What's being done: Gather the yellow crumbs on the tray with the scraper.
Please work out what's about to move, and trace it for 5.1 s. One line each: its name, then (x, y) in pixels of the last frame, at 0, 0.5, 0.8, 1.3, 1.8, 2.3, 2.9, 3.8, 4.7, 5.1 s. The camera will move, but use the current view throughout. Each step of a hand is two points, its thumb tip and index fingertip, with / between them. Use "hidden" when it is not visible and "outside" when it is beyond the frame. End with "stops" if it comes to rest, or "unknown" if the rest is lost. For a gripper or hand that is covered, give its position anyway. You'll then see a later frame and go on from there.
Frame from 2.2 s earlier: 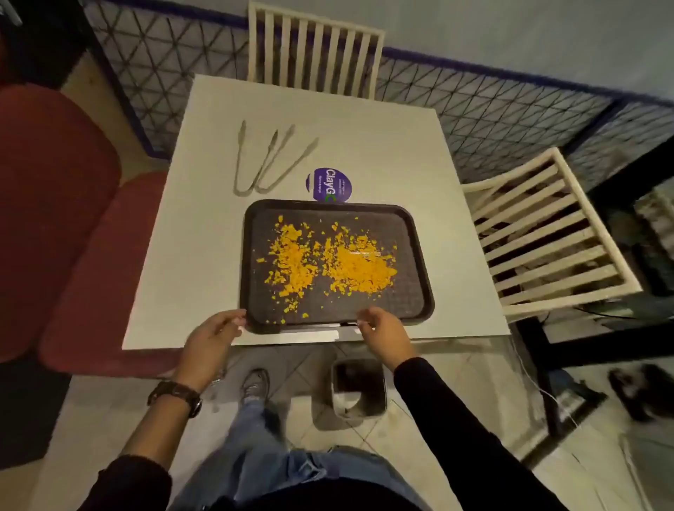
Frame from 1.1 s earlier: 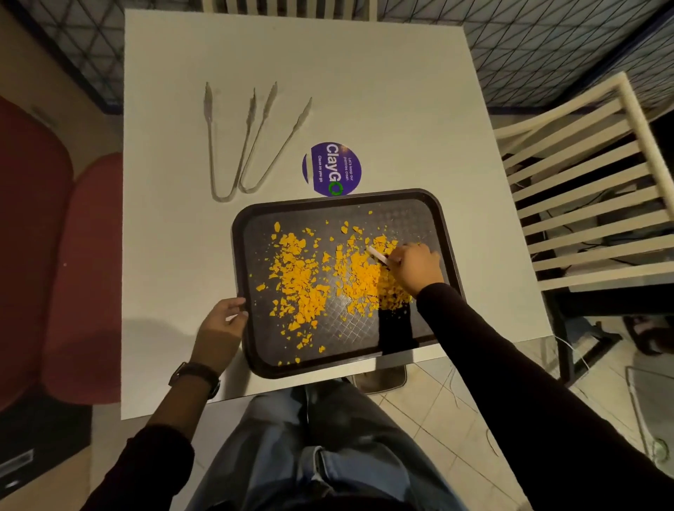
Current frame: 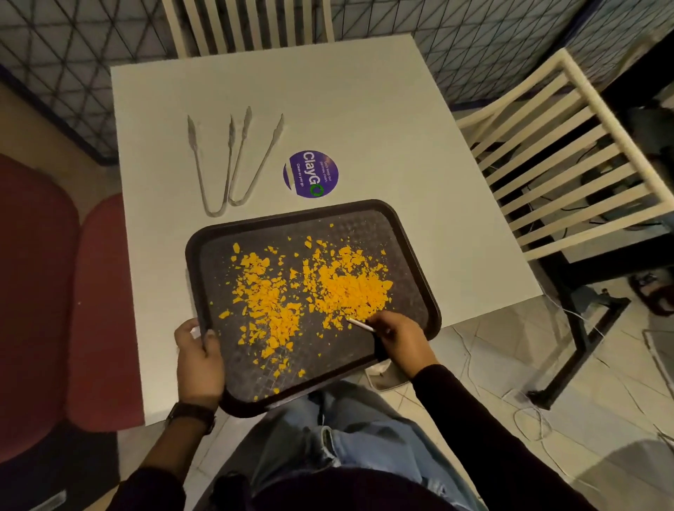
small white scraper: (361, 325) (363, 327) (385, 302) (363, 323) (363, 319) (367, 294) (356, 295) (390, 286) (347, 338) (357, 282)
right hand: (376, 331)/(368, 325) (378, 338)/(365, 326) (401, 320)/(392, 309) (379, 335)/(371, 333) (380, 330)/(372, 325) (382, 309)/(373, 306) (368, 308)/(358, 304) (401, 299)/(393, 292) (365, 341)/(360, 343) (370, 296)/(360, 292)

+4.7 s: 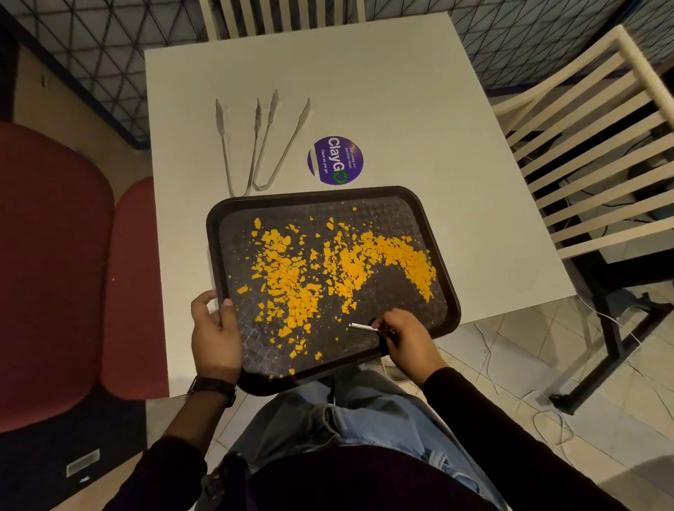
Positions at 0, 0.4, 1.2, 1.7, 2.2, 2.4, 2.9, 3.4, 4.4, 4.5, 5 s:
small white scraper: (364, 328) (377, 272) (377, 256) (378, 253) (369, 281) (389, 266) (378, 281) (374, 262) (361, 242) (369, 230) (365, 240)
right hand: (383, 331)/(378, 334) (390, 287)/(380, 282) (388, 269)/(382, 264) (388, 264)/(381, 258) (382, 294)/(374, 288) (399, 281)/(393, 274) (393, 294)/(384, 289) (385, 273)/(377, 267) (371, 256)/(364, 257) (378, 241)/(372, 244) (375, 253)/(370, 253)

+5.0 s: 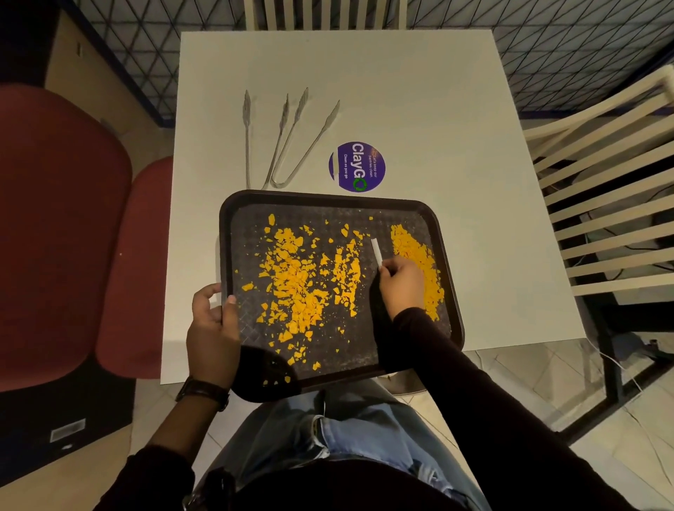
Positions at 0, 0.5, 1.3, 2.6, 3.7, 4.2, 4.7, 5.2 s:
small white scraper: (377, 253) (387, 249) (377, 277) (352, 261) (354, 240) (343, 223) (371, 233) (370, 330)
right hand: (385, 268)/(380, 267) (397, 263)/(393, 260) (389, 290)/(383, 288) (368, 274)/(360, 269) (362, 255)/(358, 249) (349, 237)/(347, 227) (379, 249)/(372, 237) (388, 344)/(378, 338)

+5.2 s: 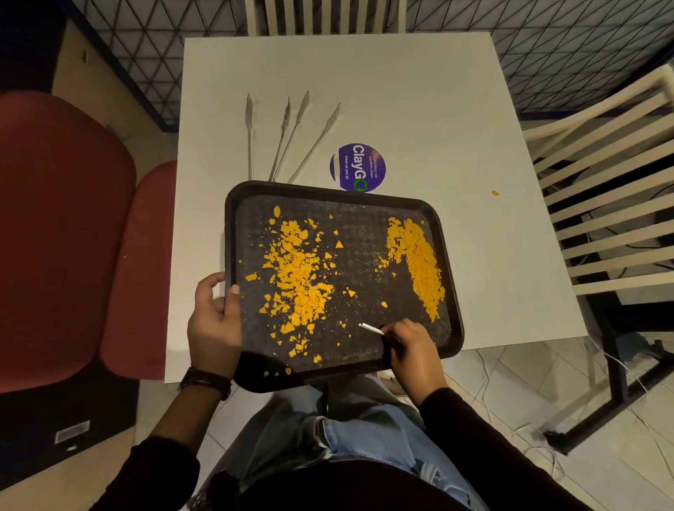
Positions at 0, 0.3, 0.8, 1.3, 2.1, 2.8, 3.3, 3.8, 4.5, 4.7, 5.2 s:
small white scraper: (372, 329) (380, 280) (376, 305) (382, 255) (390, 250) (390, 236) (356, 358) (356, 294) (322, 318) (317, 355) (295, 326)
right hand: (389, 342)/(380, 336) (395, 292)/(390, 297) (392, 315)/(383, 311) (391, 267)/(385, 263) (401, 261)/(394, 259) (399, 248)/(392, 246) (374, 357)/(367, 355) (374, 302)/(368, 301) (339, 326)/(334, 324) (338, 349)/(330, 349) (316, 330)/(307, 330)

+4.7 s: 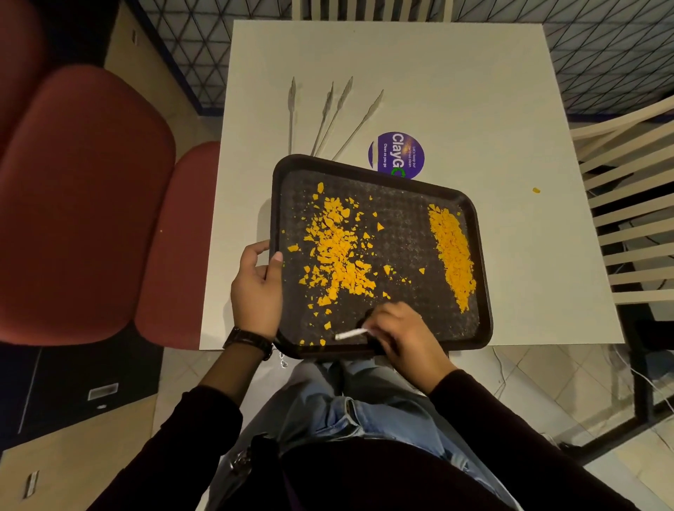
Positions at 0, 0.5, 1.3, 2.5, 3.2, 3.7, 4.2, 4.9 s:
small white scraper: (351, 334) (331, 304) (314, 314) (370, 285) (396, 290) (411, 334) (416, 277) (392, 268)
right hand: (372, 330)/(363, 330) (351, 310)/(342, 309) (332, 320)/(325, 319) (382, 299)/(377, 296) (407, 301)/(402, 300) (427, 342)/(418, 334) (432, 287)/(424, 285) (400, 283)/(395, 278)

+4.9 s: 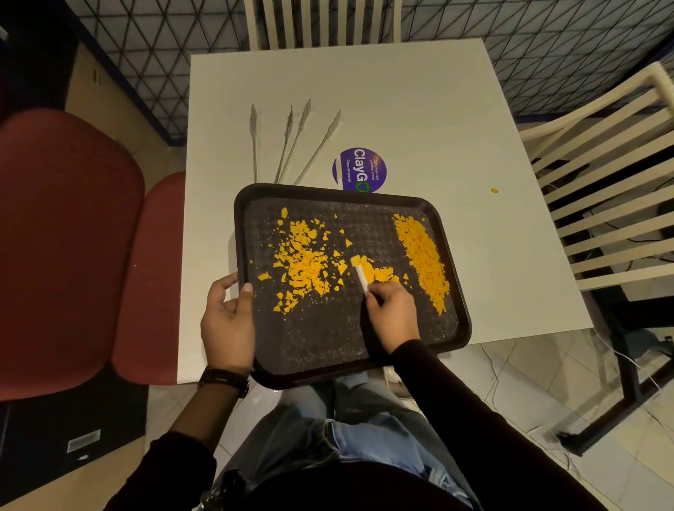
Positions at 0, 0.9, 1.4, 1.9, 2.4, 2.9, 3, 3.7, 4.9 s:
small white scraper: (362, 279) (383, 267) (387, 290) (390, 301) (411, 278) (379, 260) (389, 252) (396, 265) (327, 296)
right hand: (371, 293)/(367, 288) (387, 281)/(384, 274) (399, 303)/(392, 300) (401, 313)/(396, 314) (420, 291)/(415, 288) (389, 271)/(382, 267) (398, 264)/(392, 263) (406, 276)/(399, 278) (345, 303)/(339, 300)

